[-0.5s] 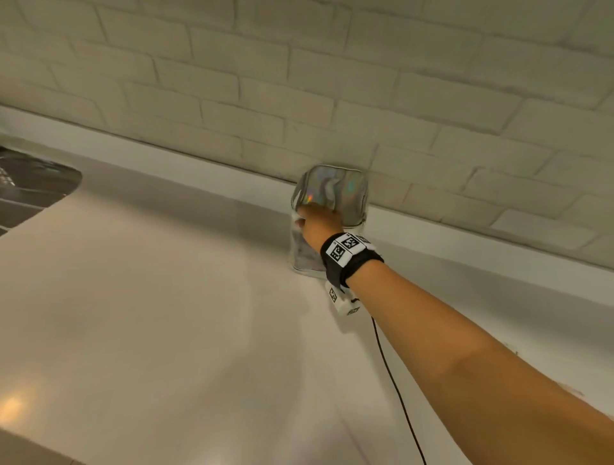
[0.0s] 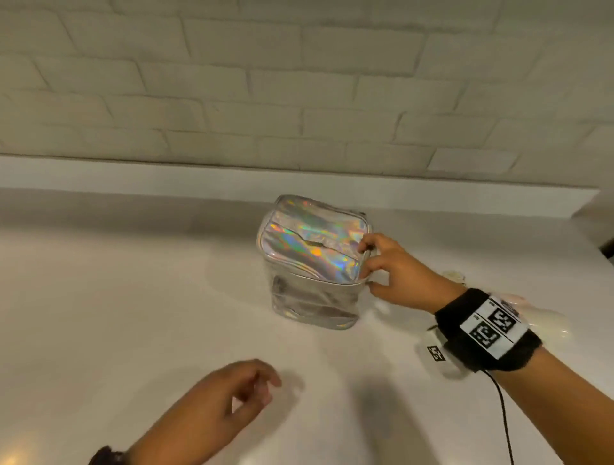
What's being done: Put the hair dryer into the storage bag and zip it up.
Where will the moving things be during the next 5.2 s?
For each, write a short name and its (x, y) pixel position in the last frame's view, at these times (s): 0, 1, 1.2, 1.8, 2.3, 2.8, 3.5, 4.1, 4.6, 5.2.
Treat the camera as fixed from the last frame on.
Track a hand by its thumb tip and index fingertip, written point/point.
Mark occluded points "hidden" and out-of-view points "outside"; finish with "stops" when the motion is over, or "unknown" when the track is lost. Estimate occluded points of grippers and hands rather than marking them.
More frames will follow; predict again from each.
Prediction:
clear storage bag with holographic lid: hidden (382, 296) (383, 298) (387, 295) (386, 296) (384, 299) (389, 293) (395, 308) (401, 295) (398, 300)
cream and pink hair dryer with coiled cord: (532, 318) (532, 318) (532, 318) (493, 307) (531, 251) (415, 262) (404, 307) hidden hidden hidden

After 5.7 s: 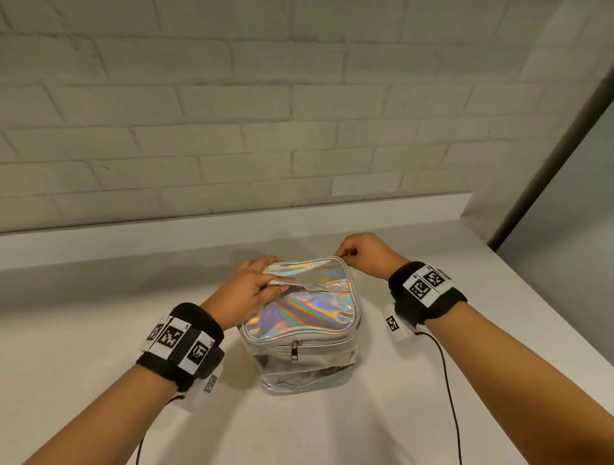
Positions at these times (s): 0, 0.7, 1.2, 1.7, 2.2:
clear storage bag with holographic lid: (303, 324) (310, 327) (308, 324) (317, 312) (307, 321)
left hand: (287, 286)/(294, 280) (295, 285)/(303, 279) (284, 275)/(293, 275) (296, 277)/(299, 278) (288, 286)/(296, 287)
right hand: (340, 259)/(335, 259) (371, 319)/(373, 323) (367, 333)/(381, 337) (309, 340)/(315, 360) (373, 347)/(370, 303)

